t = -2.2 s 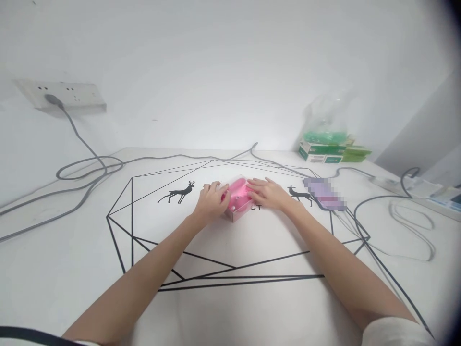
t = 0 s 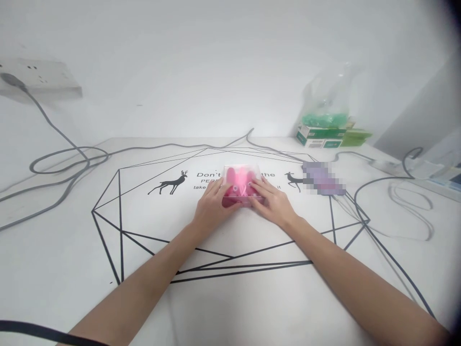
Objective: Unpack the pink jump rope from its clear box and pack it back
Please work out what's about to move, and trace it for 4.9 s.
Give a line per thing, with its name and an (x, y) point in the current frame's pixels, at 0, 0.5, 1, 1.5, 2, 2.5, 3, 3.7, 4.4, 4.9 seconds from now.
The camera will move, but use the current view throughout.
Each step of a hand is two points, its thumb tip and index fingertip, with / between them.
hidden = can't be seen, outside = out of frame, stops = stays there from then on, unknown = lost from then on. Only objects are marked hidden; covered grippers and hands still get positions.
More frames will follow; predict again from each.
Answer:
left hand: (242, 204)/(232, 188) (241, 204)/(232, 187) (224, 194)/(223, 181) (214, 201)/(215, 190) (214, 201)/(215, 192) (214, 200)/(215, 192) (214, 201)/(215, 192) (246, 193)/(240, 177) (239, 201)/(238, 184) (250, 201)/(241, 184)
right hand: (251, 199)/(249, 185) (252, 199)/(248, 185) (265, 187)/(259, 179) (267, 194)/(263, 189) (268, 194)/(264, 189) (268, 195)/(264, 190) (268, 194)/(263, 191) (254, 179)/(248, 173) (251, 182)/(246, 182) (249, 183)/(246, 177)

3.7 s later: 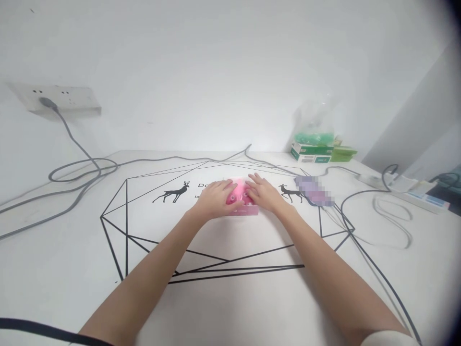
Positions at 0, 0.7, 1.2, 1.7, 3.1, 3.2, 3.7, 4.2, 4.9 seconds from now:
clear plastic box with pink base: (240, 197) (239, 196) (237, 196) (238, 195) (236, 194) (236, 194) (234, 197) (227, 198) (227, 196)
pink jump rope: (240, 193) (239, 192) (238, 191) (238, 190) (237, 191) (238, 191) (236, 192) (228, 196) (230, 194)
left hand: (242, 201)/(237, 187) (236, 209)/(235, 194) (246, 209)/(238, 194) (243, 207)/(240, 191) (246, 206)/(240, 197) (245, 208)/(240, 202) (239, 205)/(237, 186) (221, 207)/(230, 196) (237, 208)/(238, 190)
right hand: (249, 189)/(245, 184) (247, 191)/(243, 192) (245, 192)/(243, 187) (244, 192)/(245, 193) (251, 187)/(250, 191) (251, 186)/(249, 190) (250, 184)/(248, 183) (245, 195)/(238, 193) (247, 193)/(242, 186)

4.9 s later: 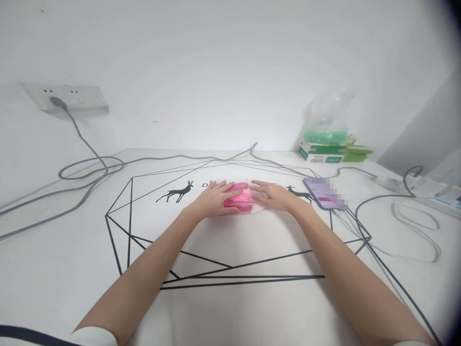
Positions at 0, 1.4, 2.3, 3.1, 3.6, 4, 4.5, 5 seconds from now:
left hand: (242, 211)/(243, 192) (245, 205)/(247, 190) (249, 215)/(250, 213) (250, 216)/(251, 213) (249, 217)/(253, 212) (249, 219)/(252, 211) (250, 219)/(252, 209) (255, 222)/(255, 211)
right hand: (253, 195)/(247, 188) (255, 196)/(246, 182) (259, 208)/(250, 197) (259, 199)/(250, 189) (257, 200)/(251, 189) (253, 191)/(247, 180) (251, 190)/(245, 175) (252, 188)/(249, 175)

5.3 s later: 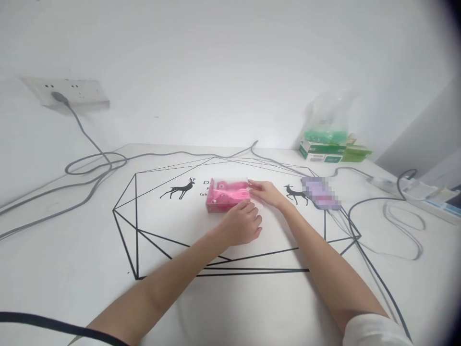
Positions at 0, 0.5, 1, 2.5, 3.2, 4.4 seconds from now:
left hand: (260, 226)/(255, 221) (265, 229)/(266, 216) (271, 229)/(267, 213) (271, 232)/(268, 215) (270, 232)/(269, 216) (271, 231)/(271, 218)
right hand: (251, 191)/(244, 182) (250, 199)/(244, 187) (249, 195)/(243, 186) (245, 203)/(237, 186) (245, 205)/(239, 197) (243, 209)/(237, 194)

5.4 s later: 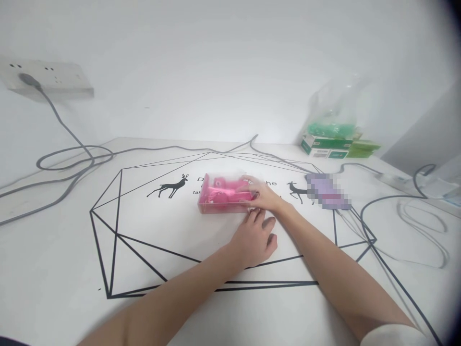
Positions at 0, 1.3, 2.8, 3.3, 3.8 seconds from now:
pink jump rope: (228, 193) (231, 193) (239, 193) (243, 193) (244, 192)
right hand: (242, 204)/(237, 193) (245, 205)/(239, 195) (248, 204)/(242, 193) (253, 205)/(250, 200) (253, 204)/(247, 190)

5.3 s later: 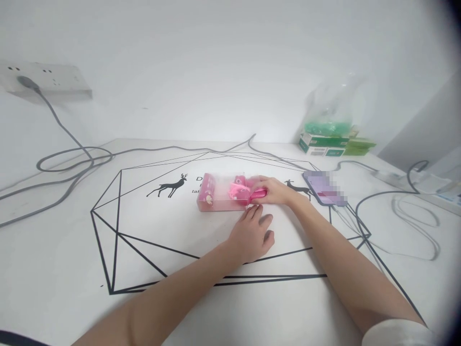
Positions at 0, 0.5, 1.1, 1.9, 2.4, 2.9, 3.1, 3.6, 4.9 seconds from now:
pink jump rope: (247, 189) (249, 190) (250, 191) (252, 190) (254, 189) (262, 185) (267, 179) (268, 168) (237, 167)
left hand: (270, 232)/(271, 217) (270, 231)/(271, 217) (271, 232)/(272, 217) (270, 232)/(272, 218) (271, 232)/(272, 217) (271, 232)/(271, 218) (271, 233)/(275, 217) (277, 254)/(282, 237) (237, 175)/(220, 147)
right hand: (254, 202)/(251, 196) (255, 202)/(253, 195) (257, 202)/(257, 196) (260, 205)/(255, 185) (263, 202)/(256, 187) (271, 198)/(262, 182) (276, 194)/(264, 172) (278, 185)/(265, 158) (249, 165)/(242, 149)

